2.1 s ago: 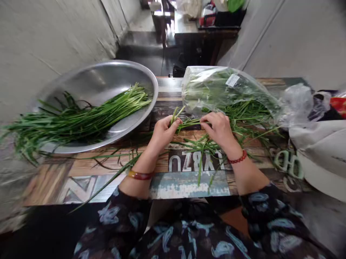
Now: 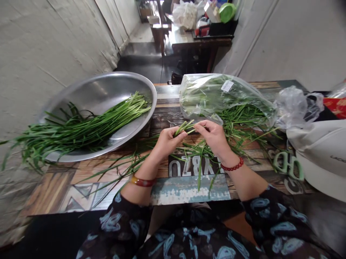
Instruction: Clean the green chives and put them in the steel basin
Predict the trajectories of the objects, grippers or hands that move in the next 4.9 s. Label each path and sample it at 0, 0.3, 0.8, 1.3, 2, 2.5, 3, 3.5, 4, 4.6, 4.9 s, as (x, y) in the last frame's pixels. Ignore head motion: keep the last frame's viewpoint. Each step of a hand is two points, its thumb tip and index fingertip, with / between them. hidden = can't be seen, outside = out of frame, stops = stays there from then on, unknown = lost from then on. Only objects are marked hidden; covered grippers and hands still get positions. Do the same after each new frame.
small bunch of green chives: (181, 129) (178, 129) (180, 129) (182, 129) (166, 120) (168, 120) (180, 132) (182, 130) (176, 123) (178, 127) (180, 129)
left hand: (188, 134)/(183, 140) (185, 132)/(182, 139) (185, 134)/(183, 138) (181, 133)/(182, 135) (170, 123)/(169, 129) (172, 123)/(174, 128) (187, 136)/(183, 141) (184, 136)/(183, 137) (176, 127)/(174, 134) (180, 130)/(182, 132) (182, 132)/(179, 140)
right hand: (196, 125)/(195, 127) (214, 115)/(209, 122) (197, 127)/(196, 130) (219, 111)/(214, 120) (197, 130)/(197, 130) (206, 120)/(205, 129) (200, 125)/(199, 130) (193, 129)/(193, 129) (207, 119)/(205, 123) (191, 132)/(190, 131) (195, 127)/(196, 129)

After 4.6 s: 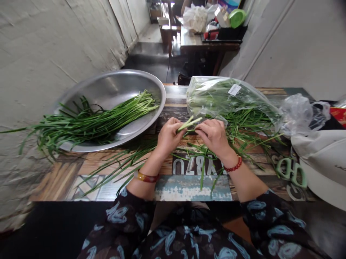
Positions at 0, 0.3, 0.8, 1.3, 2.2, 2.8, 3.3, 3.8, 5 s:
small bunch of green chives: (184, 126) (185, 128) (185, 128) (185, 128) (194, 134) (186, 130) (186, 129) (186, 129) (183, 126)
left hand: (186, 129)/(187, 131) (188, 132)/(183, 138) (188, 131)/(183, 138) (186, 130)/(181, 137) (194, 137)/(191, 142) (194, 134)/(192, 138) (192, 133)/(186, 139) (191, 133)/(184, 139) (186, 130)/(181, 137)
right hand: (196, 132)/(195, 131) (201, 127)/(201, 129) (199, 129)/(199, 129) (225, 114)/(220, 120) (205, 126)/(207, 128) (201, 126)/(201, 128) (201, 130)/(200, 131) (214, 117)/(213, 121) (218, 114)/(213, 123)

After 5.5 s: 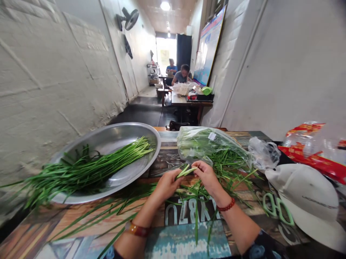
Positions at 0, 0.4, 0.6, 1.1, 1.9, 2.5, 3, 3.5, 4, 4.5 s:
small bunch of green chives: (183, 173) (188, 175) (190, 176) (184, 170) (182, 169) (154, 190) (184, 168) (185, 169) (185, 172) (184, 172)
left hand: (184, 176)/(183, 181) (189, 180)/(185, 186) (189, 180)/(185, 186) (187, 175)/(190, 178) (180, 175)/(179, 181) (180, 181)/(185, 179) (186, 172)/(185, 177) (187, 175)/(184, 181) (182, 180)/(185, 177) (182, 176)/(185, 175)
right hand: (193, 167)/(192, 166) (198, 173)/(192, 169) (200, 172)/(194, 167) (191, 169)/(191, 165) (200, 161)/(199, 159) (180, 182)/(174, 174) (203, 161)/(195, 156) (192, 174)/(188, 157) (187, 180)/(183, 162) (184, 180)/(181, 162)

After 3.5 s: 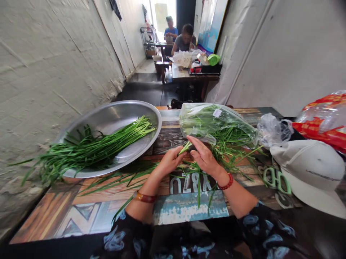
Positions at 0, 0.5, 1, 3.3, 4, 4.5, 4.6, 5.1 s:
small bunch of green chives: (185, 148) (185, 151) (185, 151) (234, 137) (206, 127) (126, 129) (124, 125) (118, 131)
left hand: (187, 154)/(184, 159) (182, 158)/(186, 155) (183, 155)/(185, 154) (242, 142)/(234, 126) (196, 129)/(198, 130) (121, 124)/(121, 125) (118, 123)/(119, 124) (113, 134)/(113, 127)
right hand: (192, 152)/(187, 136) (187, 159)/(182, 142) (183, 159)/(181, 141) (248, 128)/(246, 135) (249, 129)/(228, 125) (214, 138)/(203, 139) (213, 137)/(203, 139) (206, 138)/(198, 140)

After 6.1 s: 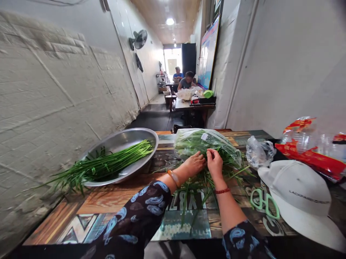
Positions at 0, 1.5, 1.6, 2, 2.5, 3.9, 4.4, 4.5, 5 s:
thick wrapped bundle of green chives: hidden (195, 150) (195, 150) (195, 149) hidden (149, 172) (134, 171) (129, 172) (133, 192)
left hand: (202, 166)/(206, 168) (185, 147)/(185, 146) (183, 147)/(183, 147) (183, 148)/(185, 141) unknown
right hand: (209, 151)/(207, 150) (192, 164)/(190, 161) (193, 164)/(190, 160) (193, 162)/(192, 155) (193, 158)/(192, 155) unknown

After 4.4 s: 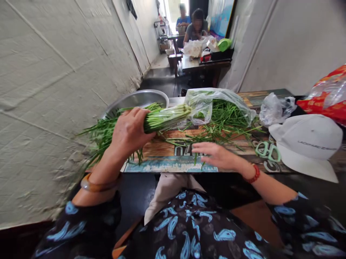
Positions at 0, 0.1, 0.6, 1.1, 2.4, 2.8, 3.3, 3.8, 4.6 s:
thick wrapped bundle of green chives: (149, 121) (144, 121) (150, 139) (163, 140) (186, 121) (185, 123) (183, 126) stops
left hand: (154, 129)/(152, 116) (149, 130)/(146, 115) (160, 144)/(167, 130) (182, 141)/(182, 130) (193, 121)/(193, 120) (193, 128)/(191, 112) (186, 132)/(186, 124) stops
right hand: (201, 159)/(192, 151) (197, 177)/(186, 168) (199, 124)/(196, 122) (207, 123)/(203, 122) (206, 109)/(208, 115) (206, 106)/(209, 116) (202, 114)/(200, 112) (195, 120)/(194, 123) (200, 116)/(200, 119)

